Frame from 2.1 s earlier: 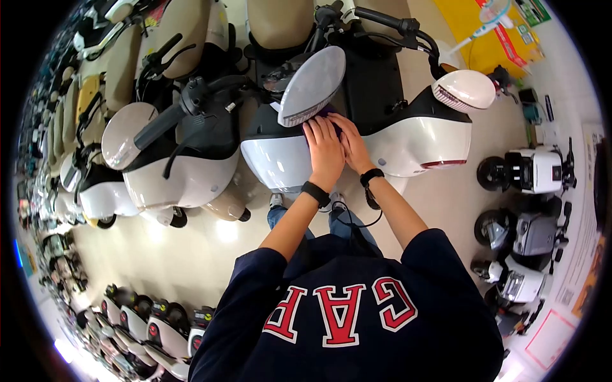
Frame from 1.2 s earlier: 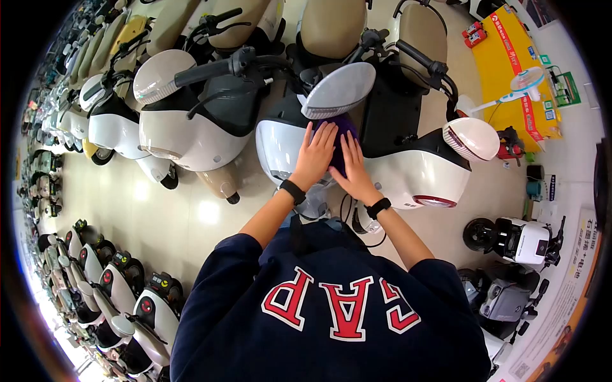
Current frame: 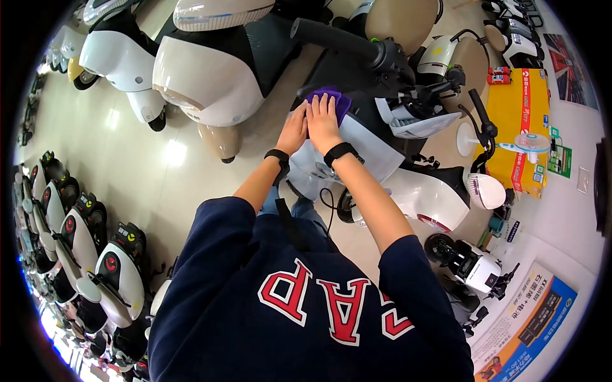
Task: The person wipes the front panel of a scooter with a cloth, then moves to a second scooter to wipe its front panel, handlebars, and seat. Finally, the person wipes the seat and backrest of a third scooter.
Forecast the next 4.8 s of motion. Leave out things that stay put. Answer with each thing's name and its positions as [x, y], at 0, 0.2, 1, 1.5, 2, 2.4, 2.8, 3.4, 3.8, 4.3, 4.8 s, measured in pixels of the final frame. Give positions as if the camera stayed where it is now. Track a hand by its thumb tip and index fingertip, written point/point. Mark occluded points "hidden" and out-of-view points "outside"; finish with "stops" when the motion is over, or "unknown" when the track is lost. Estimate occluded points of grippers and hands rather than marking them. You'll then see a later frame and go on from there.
purple cleaning cloth: [328, 106] [320, 111] [362, 149] [384, 168] [354, 136] [385, 162] [407, 164] [379, 197] [371, 238] [464, 224] [466, 220]
left hand: [307, 118]/[307, 101] [305, 131]/[302, 113] [343, 175]/[356, 138] [358, 190]/[385, 165] [323, 160]/[340, 125] [369, 191]/[390, 153] [393, 181]/[417, 162] [367, 209]/[387, 202] [371, 242]/[373, 231] [449, 230]/[466, 220] [452, 235]/[470, 224]
right hand: [310, 121]/[311, 100] [307, 132]/[304, 111] [365, 178]/[363, 151] [370, 196]/[386, 175] [340, 158]/[345, 132] [373, 184]/[385, 164] [396, 185]/[411, 171] [362, 212]/[377, 202] [369, 247]/[375, 235] [457, 235]/[467, 226] [457, 231]/[469, 226]

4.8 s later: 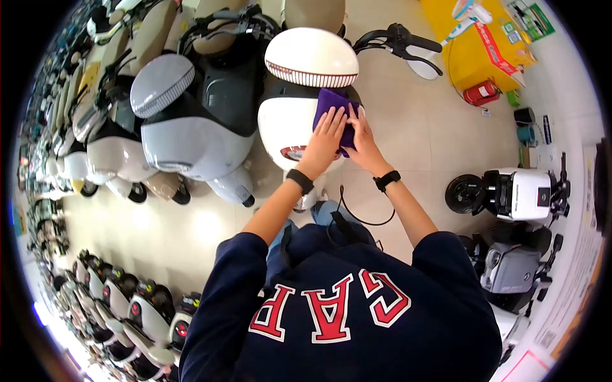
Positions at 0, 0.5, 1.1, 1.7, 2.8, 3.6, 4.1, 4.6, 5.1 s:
purple cleaning cloth: [335, 117] [315, 115] [341, 127] [301, 119] [278, 142] [341, 120] [349, 148] [333, 166] [310, 126]
left hand: [338, 153]/[344, 116] [314, 142]/[313, 109] [340, 155]/[349, 128] [285, 149]/[291, 119] [280, 171]/[273, 149] [334, 136]/[352, 112] [344, 157]/[355, 149] [316, 172]/[334, 167] [296, 144]/[310, 123]
right hand: [346, 142]/[347, 122] [323, 139]/[314, 113] [343, 157]/[352, 130] [295, 154]/[290, 112] [279, 158]/[264, 146] [336, 139]/[353, 110] [339, 161]/[354, 146] [318, 174]/[342, 160] [315, 150]/[311, 119]

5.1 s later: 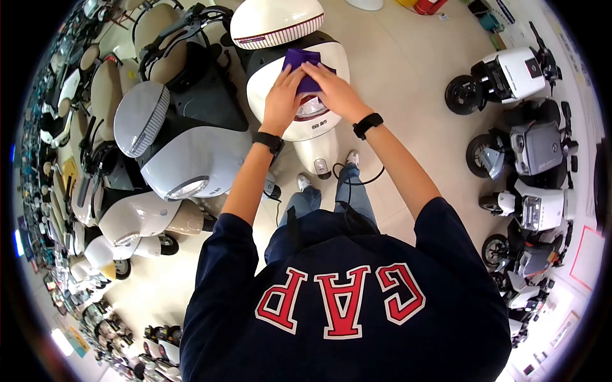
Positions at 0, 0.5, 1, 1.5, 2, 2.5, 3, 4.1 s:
purple cleaning cloth: [305, 72] [309, 56] [317, 51] [315, 52] [313, 51] [321, 34] outside outside
left hand: [300, 95]/[305, 69] [314, 74]/[312, 49] [320, 68]/[318, 43] [319, 68]/[316, 45] [317, 70]/[314, 45] [319, 52]/[308, 29] [299, 17]/outside [308, 24]/[278, 3]
right hand: [321, 92]/[304, 64] [331, 67]/[306, 44] [333, 65]/[314, 39] [330, 64]/[312, 40] [331, 62]/[309, 37] [332, 31]/[305, 23] outside outside

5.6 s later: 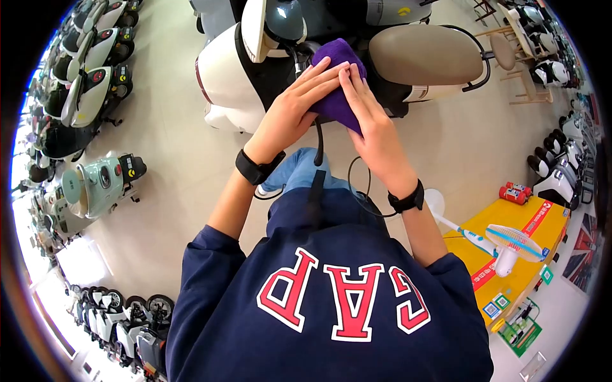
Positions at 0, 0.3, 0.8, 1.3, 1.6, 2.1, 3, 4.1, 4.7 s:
purple cleaning cloth: [338, 83] [334, 97] [328, 80] [334, 78] [341, 110] [331, 95] [325, 88] [336, 64] [365, 112]
left hand: [314, 110]/[345, 76] [309, 135]/[334, 104] [303, 115]/[330, 77] [309, 108]/[338, 72] [319, 155]/[343, 119] [312, 117]/[331, 78] [323, 134]/[330, 95] [325, 89]/[347, 56] [343, 145]/[373, 118]
right hand: [346, 124]/[342, 70] [349, 142]/[334, 96] [347, 121]/[326, 72] [346, 118]/[335, 64] [363, 156]/[341, 115] [353, 118]/[328, 75] [361, 121]/[329, 90] [367, 88]/[350, 54] [379, 156]/[377, 111]

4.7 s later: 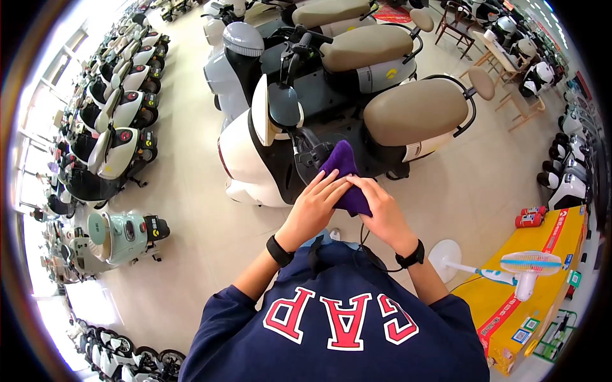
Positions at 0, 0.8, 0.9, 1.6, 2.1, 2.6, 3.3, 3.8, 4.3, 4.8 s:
purple cleaning cloth: [344, 179] [343, 189] [347, 192] [442, 196] [443, 166] [405, 97] [413, 104] [451, 88] [452, 87] [423, 86]
left hand: [331, 206]/[350, 182] [327, 219]/[352, 195] [334, 221]/[357, 198] [434, 202]/[442, 186] [436, 167]/[441, 157] [397, 108]/[398, 90] [413, 121]/[411, 105] [452, 103]/[451, 89] [451, 96]/[450, 85] [419, 98]/[419, 86]
right hand: [361, 211]/[351, 176] [365, 222]/[354, 186] [369, 225]/[359, 189] [449, 207]/[440, 181] [444, 176]/[440, 160] [410, 102]/[403, 92] [422, 111]/[414, 102] [462, 99]/[454, 84] [458, 100]/[452, 83] [430, 101]/[421, 82]

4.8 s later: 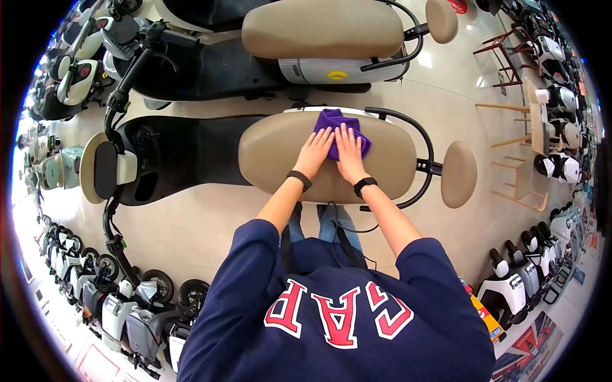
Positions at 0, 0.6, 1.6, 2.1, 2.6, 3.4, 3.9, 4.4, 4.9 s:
purple cleaning cloth: [340, 135] [254, 139] [403, 137] [413, 164] [379, 189] [253, 176] [281, 191] [336, 201] [391, 202]
left hand: [321, 151]/[332, 132] [240, 162]/[242, 137] [391, 150]/[405, 133] [399, 178]/[417, 166] [357, 201]/[377, 190] [244, 202]/[247, 180] [283, 215]/[279, 193] [333, 225]/[337, 213] [384, 222]/[384, 206]
right hand: [339, 160]/[337, 129] [259, 149]/[243, 135] [412, 158]/[409, 134] [412, 192]/[423, 168] [373, 213]/[380, 191] [256, 190]/[247, 177] [288, 206]/[278, 199] [340, 216]/[334, 212] [400, 215]/[392, 211]

